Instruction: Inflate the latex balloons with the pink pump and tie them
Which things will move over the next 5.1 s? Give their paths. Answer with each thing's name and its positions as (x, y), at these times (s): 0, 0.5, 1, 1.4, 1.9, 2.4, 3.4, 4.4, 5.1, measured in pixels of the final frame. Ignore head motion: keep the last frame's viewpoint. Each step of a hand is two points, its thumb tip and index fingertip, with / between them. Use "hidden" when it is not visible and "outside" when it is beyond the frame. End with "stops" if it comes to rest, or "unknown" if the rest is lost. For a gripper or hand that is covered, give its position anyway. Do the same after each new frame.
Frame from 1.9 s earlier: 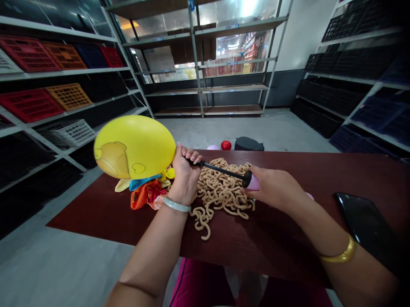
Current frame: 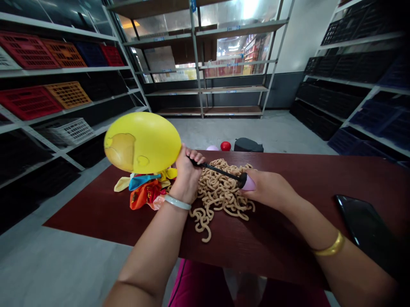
yellow balloon with cartoon print: (143, 143) (165, 148) (170, 147) (125, 149) (169, 153) (135, 143) (154, 143) (168, 143) (157, 132)
pink hand pump: (254, 182) (259, 187) (252, 189) (259, 183) (257, 187) (257, 180) (254, 183) (249, 188) (280, 168)
left hand: (185, 142)/(188, 156) (206, 150)/(209, 164) (208, 151)/(211, 166) (179, 141)/(182, 157) (214, 154)/(222, 170) (179, 139)/(182, 154) (198, 145)/(200, 159) (212, 150)/(217, 167) (201, 144)/(203, 162)
right hand: (242, 190)/(243, 176) (241, 189)/(244, 173) (237, 193)/(242, 184) (247, 190)/(248, 173) (239, 189)/(244, 176) (243, 185)/(250, 172) (241, 189)/(245, 176) (236, 189)/(234, 172) (266, 168)/(272, 158)

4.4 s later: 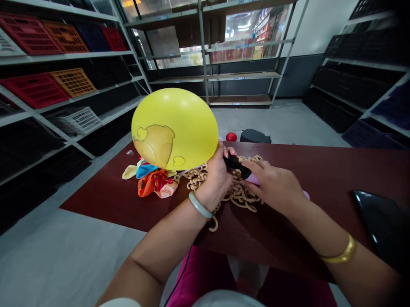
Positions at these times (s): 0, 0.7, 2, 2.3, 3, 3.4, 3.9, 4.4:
yellow balloon with cartoon print: (175, 130) (163, 117) (292, 102) (245, 98) (219, 110) (211, 108) (231, 122) (253, 125)
pink hand pump: (261, 179) (293, 160) (321, 185) stops
short beige cord piece: hidden hidden hidden hidden (249, 148) (245, 135) (239, 128) (207, 126)
left hand: (222, 138)/(226, 156) (209, 132)/(211, 151) (259, 155)/(259, 169) (252, 153)/(245, 163) (212, 132)/(213, 138) (218, 133)/(219, 139) (231, 139)/(230, 147) (235, 146)/(230, 147)
right hand: (246, 180)/(244, 162) (278, 159)/(285, 149) (267, 153)/(264, 157) unknown

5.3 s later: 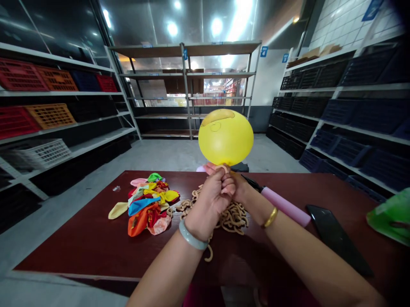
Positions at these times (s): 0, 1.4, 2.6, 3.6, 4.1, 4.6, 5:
yellow balloon with cartoon print: (225, 138) (226, 158) (228, 156) (220, 145) (227, 153) (224, 150) (224, 155)
short beige cord piece: (224, 169) (231, 181) (234, 183) (234, 184) (232, 185) (235, 188) (236, 186)
left hand: (231, 167)/(224, 171) (230, 181)/(232, 187) (232, 186)/(236, 188) (235, 184)/(238, 182) (233, 184)/(236, 186) (235, 187)/(238, 190) (235, 185)/(237, 190)
right hand: (216, 171)/(208, 172) (233, 183)/(235, 181) (238, 180)/(239, 181) (239, 183)/(237, 182) (237, 183)/(235, 183) (237, 186)/(238, 183) (239, 181)/(242, 183)

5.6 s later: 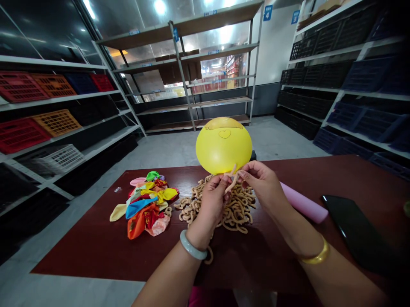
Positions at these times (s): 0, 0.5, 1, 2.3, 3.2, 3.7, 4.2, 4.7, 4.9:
yellow balloon with cartoon print: (224, 146) (215, 144) (215, 146) (219, 137) (215, 150) (218, 147) (218, 149) stops
short beige cord piece: (233, 178) (227, 179) (223, 179) (222, 177) (219, 175) (223, 179) (228, 179) (231, 184) (228, 180)
left hand: (228, 176)/(230, 183) (223, 176)/(227, 182) (223, 178)/(227, 179) (222, 177)/(226, 180) (219, 175)/(223, 176) (223, 177)/(228, 178) (229, 180)/(232, 181) stops
right hand: (239, 171)/(243, 173) (234, 178)/(230, 179) (225, 187)/(223, 187) (217, 179)/(209, 177) (224, 183)/(222, 181) (230, 177)/(225, 175) (231, 174)/(231, 176) (232, 175)/(232, 176) (230, 175)/(230, 180)

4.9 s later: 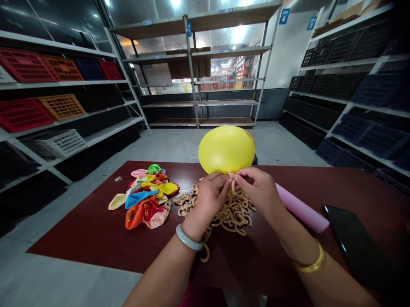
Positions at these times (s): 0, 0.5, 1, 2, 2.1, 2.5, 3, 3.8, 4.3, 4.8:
yellow balloon with cartoon print: (227, 150) (228, 148) (226, 146) (222, 147) (223, 147) (224, 147) (226, 144) (212, 138) (223, 142) (226, 146)
short beige cord piece: (233, 180) (235, 181) (235, 183) (232, 183) (232, 183) (234, 186) (232, 183) (235, 181) (234, 183) (248, 175)
left hand: (231, 181)/(235, 183) (231, 183)/(235, 181) (232, 184)/(234, 186) (232, 180)/(234, 189) (232, 181)/(235, 189) (233, 185)/(235, 191) (232, 182)/(235, 182) (233, 179)/(235, 186) (234, 179)/(236, 189) (239, 183)/(241, 189)
right hand: (235, 176)/(235, 181) (237, 175)/(236, 176) (237, 176)/(236, 176) (235, 180)/(233, 182) (234, 180)/(235, 181) (237, 183)/(234, 183) (238, 180)/(241, 182) (240, 178)/(243, 180) (239, 178)/(238, 177) (260, 165)/(258, 168)

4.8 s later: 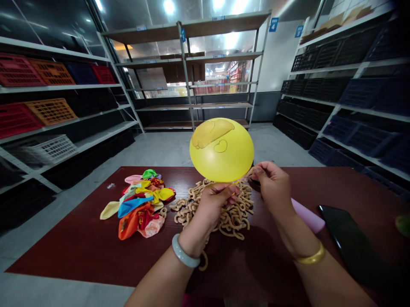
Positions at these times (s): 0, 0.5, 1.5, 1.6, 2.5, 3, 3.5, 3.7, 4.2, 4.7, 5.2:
yellow balloon with cartoon print: (222, 150) (217, 151) (208, 153) (207, 161) hidden hidden hidden hidden hidden hidden hidden
short beige cord piece: (244, 178) (230, 181) (218, 160) hidden hidden hidden hidden hidden hidden hidden hidden
left hand: (235, 186)/(238, 192) (231, 183)/(234, 190) (215, 177)/(219, 179) (214, 176)/(217, 177) (240, 165)/(197, 97) (274, 175)/(227, 92) (380, 303)/(357, 223) (374, 300)/(353, 226) (368, 291)/(355, 226) (361, 263)/(346, 259) (375, 298)/(341, 289)
right hand: (256, 168)/(254, 170) (231, 177)/(230, 182) (221, 154)/(221, 155) (222, 160)/(222, 161) (260, 168)/(294, 94) (285, 179)/(325, 83) (400, 237)/(380, 224) (384, 249)/(366, 241) (371, 243)/(356, 232) outside/(376, 238) outside/(369, 230)

